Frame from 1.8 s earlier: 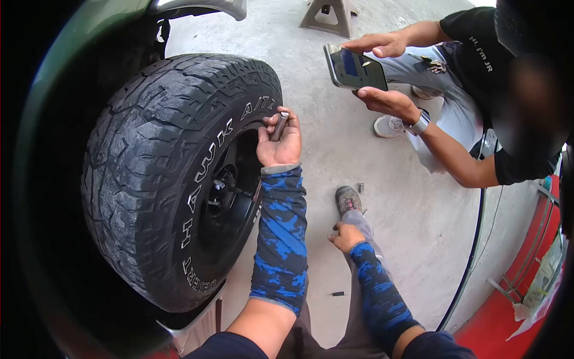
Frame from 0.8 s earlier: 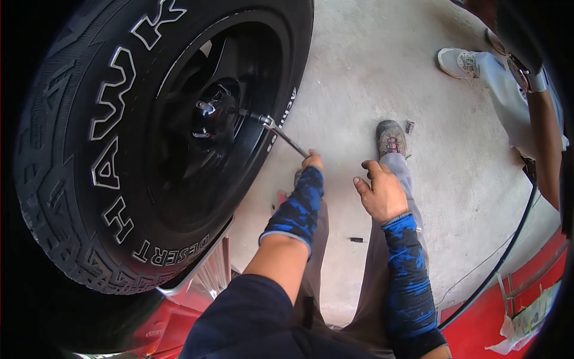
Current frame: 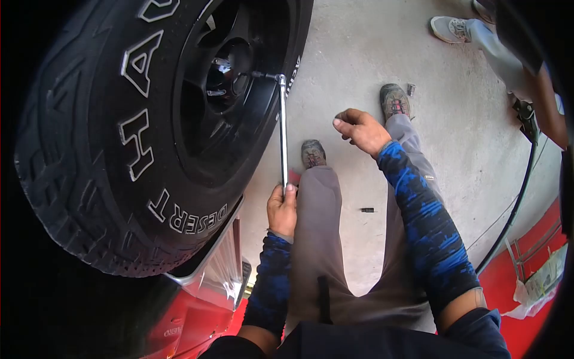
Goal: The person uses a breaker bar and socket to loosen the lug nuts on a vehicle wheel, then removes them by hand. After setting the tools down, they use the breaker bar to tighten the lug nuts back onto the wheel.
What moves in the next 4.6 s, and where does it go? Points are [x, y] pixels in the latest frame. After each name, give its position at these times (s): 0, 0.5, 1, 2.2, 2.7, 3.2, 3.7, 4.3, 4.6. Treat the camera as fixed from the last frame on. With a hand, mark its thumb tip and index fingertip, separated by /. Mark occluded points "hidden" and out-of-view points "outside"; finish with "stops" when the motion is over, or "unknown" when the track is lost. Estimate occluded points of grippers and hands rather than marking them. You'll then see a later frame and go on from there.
chrome breaker bar: [283, 139] [300, 138] [363, 201] hidden [443, 194] [419, 198] [443, 194] [434, 209] [427, 214]
black extension bar: [265, 76] [265, 72] [398, 159] [463, 159] [449, 157] [417, 160] [453, 156] [425, 166] [423, 168]
chrome socket: [247, 74] [244, 53] [396, 132] hidden [420, 102] stops
chrome socket with blue band: hidden hidden [411, 103] [424, 93] [429, 114] [401, 138] [407, 142] [414, 148] [412, 157]
small steel lug nut key: [411, 90] [411, 90] [411, 90] [411, 90] [411, 90] [411, 90] [415, 143] hidden hidden
left hand: [290, 185]/[296, 193] [306, 177]/[306, 180] [340, 216]/[333, 214] [420, 92]/[412, 82] [417, 106]/[418, 101] [387, 133]/[387, 126] [421, 146]/[413, 144] [397, 135]/[399, 141] [395, 143]/[396, 148]
right hand: [336, 122]/[340, 120] [274, 72]/[275, 72] [403, 169]/[400, 167] [462, 172]/[467, 164] [451, 170]/[452, 162] [421, 172]/[422, 163] [455, 166]/[455, 162] [431, 179]/[431, 171] [432, 180]/[429, 175]

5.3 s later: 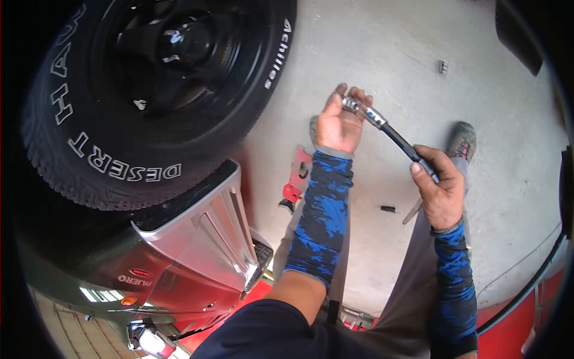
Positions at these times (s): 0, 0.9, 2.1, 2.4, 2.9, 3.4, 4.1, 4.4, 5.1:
chrome breaker bar: [416, 207] [395, 221] [281, 118] [265, 119] [199, 145] [222, 153] [287, 48] [248, 19] [214, 140]
black extension bar: [406, 148] [398, 142] [236, 71] [216, 69] [215, 69] [208, 67] [205, 68] [194, 65] [214, 57]
chrome socket with blue band: [374, 118] [358, 110] [213, 70] [199, 70] [194, 67] [190, 66] [192, 67] [184, 64] [196, 57]
small steel lug nut key: [351, 105] [335, 94] [203, 71] [193, 72] hidden hidden hidden hidden hidden
left hand: [332, 91]/[346, 86] [322, 90]/[333, 72] [291, 158]/[288, 151] [285, 162]/[290, 162] [167, 214]/[197, 202] [225, 217]/[229, 209] [310, 23]/[330, 26] outside [202, 178]/[207, 190]
right hand: [414, 166]/[416, 152] [417, 162]/[410, 148] [246, 69]/[247, 68] [224, 67]/[227, 68] [229, 61]/[229, 65] [219, 68]/[220, 69] [227, 82]/[216, 72] [207, 80]/[204, 75] [229, 52]/[230, 58]

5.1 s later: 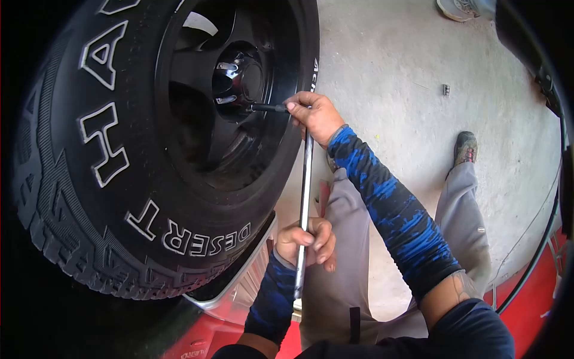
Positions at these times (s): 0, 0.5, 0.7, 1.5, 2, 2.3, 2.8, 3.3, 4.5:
chrome breaker bar: [305, 197] [257, 192] [283, 196] [359, 77] [316, 12] [344, 217] [355, 155] [364, 159] [326, 135]
black extension bar: [272, 108] [278, 109] [277, 110] [276, 108] [312, 104] [286, 107] [289, 100] [320, 104] [314, 119]
chrome socket with blue band: [250, 107] [252, 106] [253, 107] [264, 107] [293, 97] [265, 103] [272, 100] [308, 102] hidden
small steel lug nut key: hidden hidden hidden hidden hidden hidden hidden [306, 102] [268, 98]
left hand: [311, 237]/[315, 246] [187, 257]/[222, 187] [250, 277]/[283, 229] [331, 74]/[349, 75] [320, 73]/[324, 92] [338, 166]/[360, 176] [373, 180]/[372, 179] [377, 192]/[370, 179] [354, 188]/[354, 180]
right hand: [291, 104]/[288, 109] [290, 98]/[290, 106] [289, 104]/[290, 110] [293, 128]/[289, 120] [372, 98]/[364, 115] [300, 105]/[296, 108] [299, 105]/[296, 95] [338, 111]/[332, 109] [275, 113]/[280, 98]

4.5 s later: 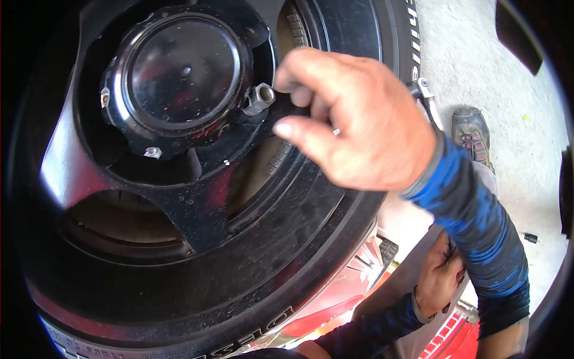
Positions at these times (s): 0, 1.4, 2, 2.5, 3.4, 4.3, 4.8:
chrome breaker bar: [437, 121] [497, 196] [513, 229] [523, 254] [529, 281] [358, 268] outside
black extension bar: [411, 88] [503, 86] [541, 113] hidden hidden [246, 170] [211, 206]
chrome socket with blue band: hidden hidden hidden hidden hidden [219, 174] [184, 201]
small steel lug nut key: [259, 98] hidden hidden hidden hidden [197, 178] hidden
left hand: [466, 245]/[471, 225] [478, 260]/[468, 274] [477, 271]/[460, 278] [488, 275]/[472, 277] [495, 292]/[480, 292] [354, 293]/[364, 295] outside
right hand: [293, 122]/[292, 84] [521, 59]/[508, 50] unknown

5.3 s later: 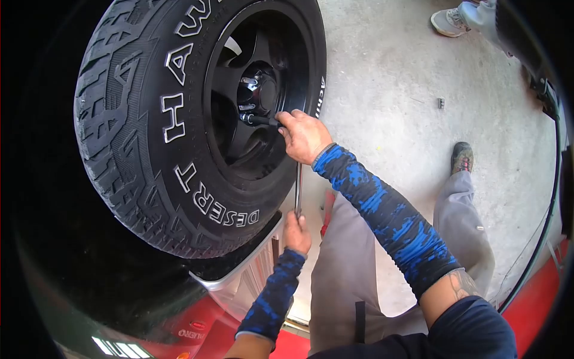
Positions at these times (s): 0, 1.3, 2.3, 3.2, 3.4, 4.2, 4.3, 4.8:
chrome breaker bar: [299, 184] [326, 152] [238, 162] [319, 166] [316, 147] [367, 193] [349, 193] [280, 200]
left hand: [302, 218]/[298, 211] [338, 151]/[343, 157] [164, 203]/[160, 188] [334, 168]/[330, 162] [326, 149]/[328, 140] [268, 123]/[281, 119] [294, 145]/[305, 139] [266, 243]/[271, 256]
right hand: [282, 130]/[279, 118] [278, 129]/[283, 116] [277, 118]/[274, 124] [269, 129]/[267, 119] [270, 121]/[270, 110] [385, 153]/[384, 163] [354, 139]/[353, 145] [293, 109]/[293, 117]

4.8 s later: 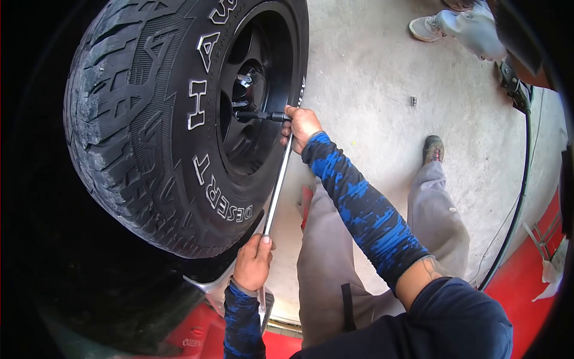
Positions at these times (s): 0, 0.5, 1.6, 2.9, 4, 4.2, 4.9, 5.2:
chrome breaker bar: [277, 193] [265, 203] [307, 119] [321, 108] [388, 155] [387, 152] [383, 140] [382, 135]
black extension bar: [264, 116] [258, 118] [248, 119] [261, 116] [335, 146] [339, 150] [331, 150] [306, 129]
chrome socket with blue band: [239, 115] [239, 116] [222, 118] [241, 115] [309, 130] [312, 134] [306, 135] [278, 123]
left hand: [267, 236]/[271, 249] [262, 249]/[258, 250] [325, 106]/[335, 109] [285, 115]/[292, 105] [323, 137]/[325, 133] [326, 138]/[329, 137] [319, 139]/[323, 137] [292, 122]/[294, 122]
right hand: [285, 106]/[285, 114] [275, 106]/[278, 119] [372, 154]/[378, 142] [268, 127]/[274, 120] [343, 162]/[347, 153] [348, 164]/[349, 154] [384, 139]/[383, 142] [329, 131]/[326, 117]

